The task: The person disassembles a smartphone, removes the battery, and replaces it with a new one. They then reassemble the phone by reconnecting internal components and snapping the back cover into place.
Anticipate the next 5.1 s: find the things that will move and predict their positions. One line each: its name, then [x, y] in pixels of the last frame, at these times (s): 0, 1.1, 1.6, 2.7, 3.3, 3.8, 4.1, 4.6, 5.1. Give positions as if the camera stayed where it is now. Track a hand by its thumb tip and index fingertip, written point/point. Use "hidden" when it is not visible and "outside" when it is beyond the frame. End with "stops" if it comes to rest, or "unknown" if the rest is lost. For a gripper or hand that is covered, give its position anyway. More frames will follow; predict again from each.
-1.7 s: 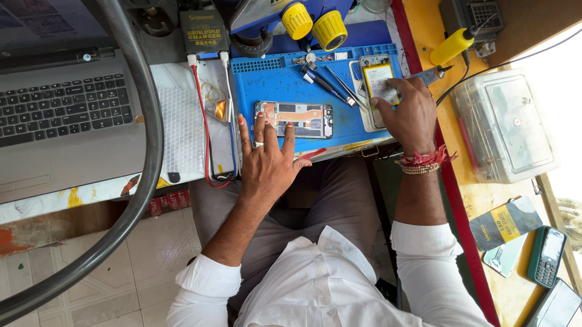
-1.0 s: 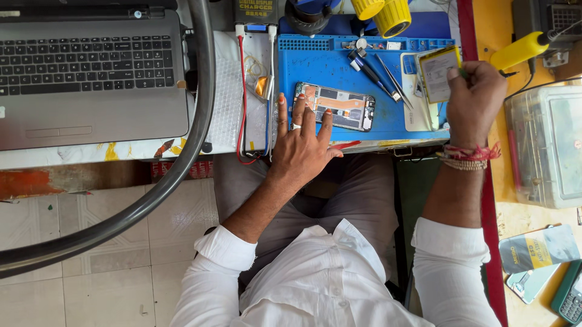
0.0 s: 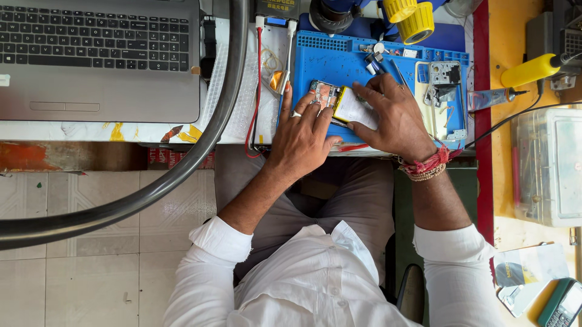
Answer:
yellow-edged white phone battery: [357, 109] [353, 108] [350, 106] hidden [348, 101] [352, 102] [349, 102] [339, 107] [344, 98]
opened smartphone body with exposed circuit board: [344, 104] [344, 105] [344, 104] [330, 96] [337, 99] [342, 102] [340, 100] [336, 105] [336, 103]
left hand: [339, 141]/[329, 108] [326, 125]/[331, 110] [341, 138]/[332, 117] [337, 129]/[333, 116] [342, 138]/[329, 121] [341, 143]/[333, 118] [342, 139]/[324, 116] [334, 129]/[322, 115] [333, 131]/[332, 110]
right hand: [354, 127]/[355, 87] [346, 130]/[349, 106] [351, 111]/[348, 98] [341, 106]/[332, 93] [341, 113]/[329, 106] [346, 112]/[332, 104] [342, 116]/[328, 106] [344, 102]/[329, 90] [339, 104]/[334, 93]

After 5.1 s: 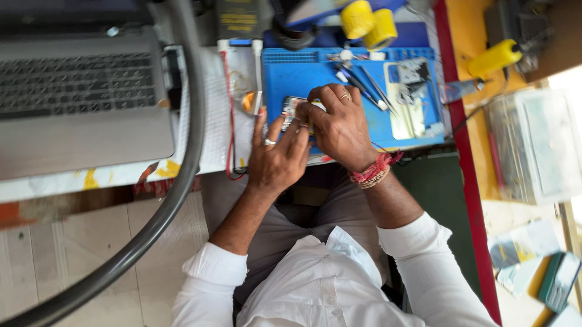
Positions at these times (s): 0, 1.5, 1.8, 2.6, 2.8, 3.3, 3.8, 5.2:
gray phone midframe: [417, 96] [426, 78] [426, 69] [336, 70] [341, 69] stops
left hand: [310, 142]/[305, 123] [318, 150]/[305, 124] [320, 150]/[306, 121] [317, 154]/[303, 123] [318, 153]/[303, 125] [318, 155]/[301, 124] [267, 134]/[270, 124] [306, 165]/[320, 178]
right hand: [311, 116]/[304, 106] [416, 110]/[475, 82] [424, 108]/[479, 82] [357, 97]/[366, 45] [375, 90]/[383, 51] [428, 105]/[431, 98] [418, 103]/[425, 102] [338, 171]/[343, 173]

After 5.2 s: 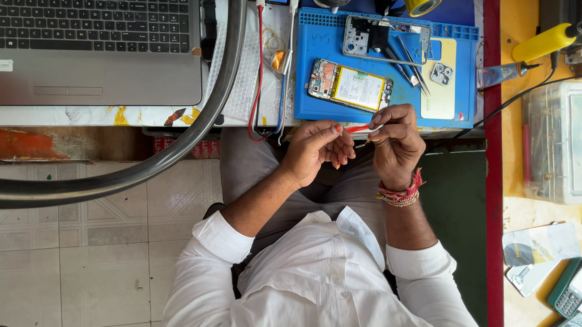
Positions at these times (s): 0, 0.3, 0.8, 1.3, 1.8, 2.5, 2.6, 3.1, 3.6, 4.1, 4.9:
thin antenna cable: hidden [360, 143] [357, 143] [338, 128] [331, 99] [330, 95] [329, 95] hidden hidden hidden hidden
left hand: [336, 125]/[348, 141] [337, 126]/[345, 141] [339, 126]/[343, 137] [332, 124]/[332, 127] [320, 105]/[316, 102] [319, 108]/[316, 82] [322, 110]/[320, 74] [317, 103]/[313, 64] [317, 102]/[314, 65] [317, 101]/[315, 65] [317, 103]/[318, 68]
right hand: [369, 132]/[374, 135] [366, 133]/[371, 134] [364, 133]/[368, 133] [339, 130]/[345, 124] [344, 101]/[343, 97] [339, 93]/[330, 85] [339, 93]/[331, 85] [341, 96]/[329, 89] stops

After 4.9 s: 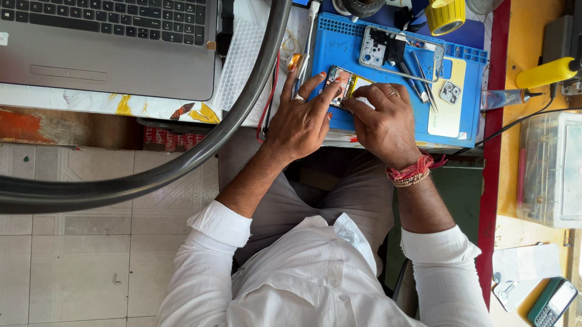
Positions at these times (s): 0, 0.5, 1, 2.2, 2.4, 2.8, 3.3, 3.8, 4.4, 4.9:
gray phone midframe: [401, 55] [401, 55] [400, 55] [366, 106] [360, 109] [349, 121] [311, 161] [311, 162] [309, 172] [326, 129]
left hand: [331, 112]/[337, 78] [328, 113]/[334, 79] [331, 117]/[334, 77] [328, 110]/[321, 75] [323, 110]/[321, 87] [310, 108]/[312, 87] [275, 144]/[278, 130] [277, 145]/[280, 131] [282, 145]/[282, 133] [286, 117]/[283, 107]
right hand: [353, 109]/[345, 101] [374, 101]/[368, 89] [428, 81]/[426, 76] [386, 131]/[389, 131] [383, 136]/[391, 132] [411, 109]/[414, 98] [374, 103]/[375, 85] [448, 111]/[449, 105] [376, 106]/[386, 79] [367, 112]/[378, 78]

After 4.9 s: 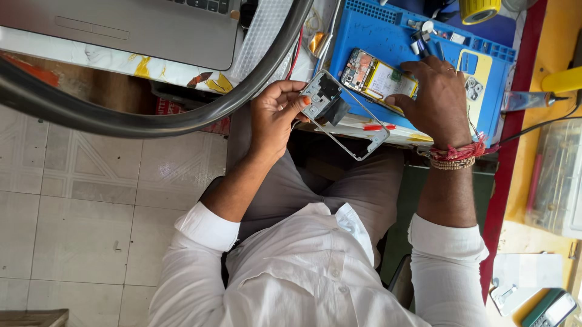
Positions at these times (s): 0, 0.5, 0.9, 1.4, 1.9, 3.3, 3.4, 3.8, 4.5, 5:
yellow-edged white phone battery: [387, 84] [388, 86] [393, 79] [383, 80] [375, 82] [354, 91] stops
opened smartphone body with exposed circuit board: [379, 81] [380, 82] [388, 69] [378, 70] [370, 71] [349, 86] stops
gray phone midframe: [344, 115] [338, 108] [349, 109] [316, 100] [330, 94] [335, 84] [339, 83] [326, 88] [307, 102] [346, 83]
thin antenna cable: [374, 93] [371, 94] [375, 80] [362, 78] [352, 79] hidden hidden hidden hidden hidden
left hand: [305, 98]/[303, 88] [303, 92]/[301, 81] [326, 66]/[324, 60] [301, 60]/[300, 49] [294, 48]/[305, 43] [285, 54]/[292, 54] [288, 53]/[295, 52] [271, 61]/[275, 57] [258, 76]/[259, 74] [294, 59]/[298, 55]
right hand: [386, 102]/[401, 68] [387, 85]/[400, 64] [397, 76]/[400, 68] [385, 75]/[388, 69] [375, 75]/[377, 69] [379, 67]/[389, 54] [391, 81]/[389, 78] [369, 106]/[362, 99] [358, 95]/[352, 94] [377, 112]/[384, 95]

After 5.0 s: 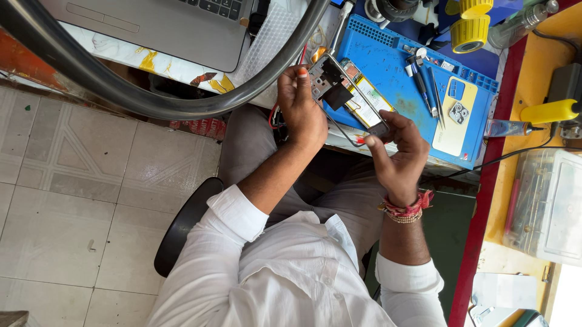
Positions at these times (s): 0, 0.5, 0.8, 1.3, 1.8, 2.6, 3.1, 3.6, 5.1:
gray phone midframe: [349, 100] [366, 99] [359, 99] [354, 97] [356, 95] stops
left hand: [304, 71]/[307, 69] [328, 91]/[327, 75] [324, 89]/[325, 74] [328, 92]/[326, 73] [338, 95]/[330, 72] [335, 93]/[333, 81] stops
right hand: [376, 129]/[383, 114] [400, 110]/[413, 98] [367, 116]/[363, 112] [355, 111]/[358, 111] [356, 111]/[356, 104] [354, 110]/[357, 103] [356, 111]/[358, 106] [353, 113]/[354, 108] [353, 117]/[353, 108]

